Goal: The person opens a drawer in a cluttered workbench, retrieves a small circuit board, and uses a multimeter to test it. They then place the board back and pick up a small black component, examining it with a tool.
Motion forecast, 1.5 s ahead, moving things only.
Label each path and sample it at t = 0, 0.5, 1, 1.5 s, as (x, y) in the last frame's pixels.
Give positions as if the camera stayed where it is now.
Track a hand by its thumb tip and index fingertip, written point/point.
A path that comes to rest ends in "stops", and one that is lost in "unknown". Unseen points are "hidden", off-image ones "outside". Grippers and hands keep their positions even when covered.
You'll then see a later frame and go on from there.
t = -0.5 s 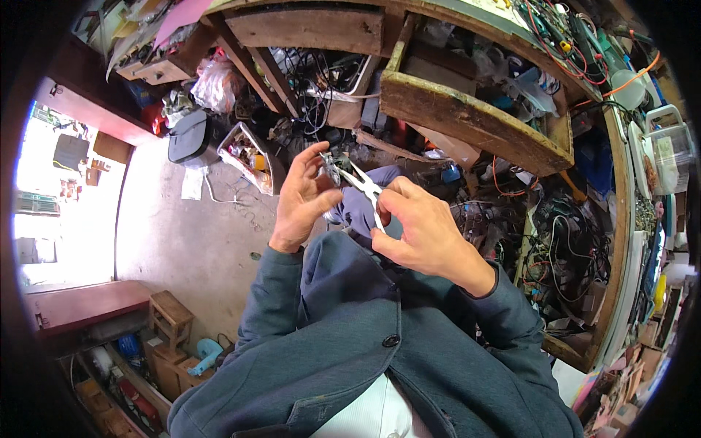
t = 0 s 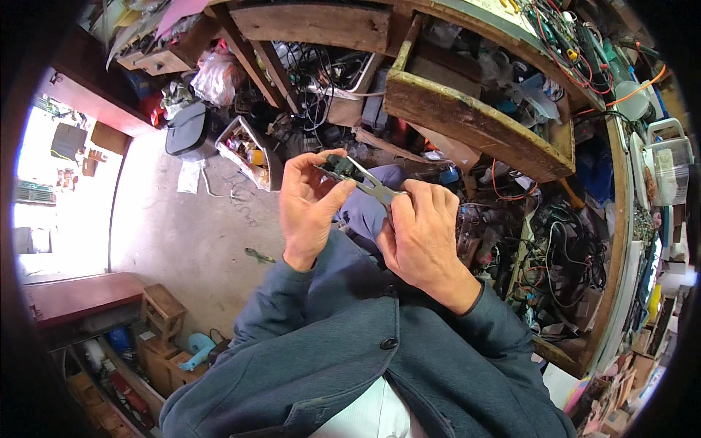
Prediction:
small black component: (340, 168) (341, 175) (342, 178) (343, 182)
left hand: (352, 185)/(323, 157) (359, 193)/(326, 169) (357, 195)/(327, 175) (359, 198)/(330, 175)
right hand: (390, 225)/(399, 207) (398, 215)/(404, 211) (405, 216)/(406, 207) (411, 219)/(408, 204)

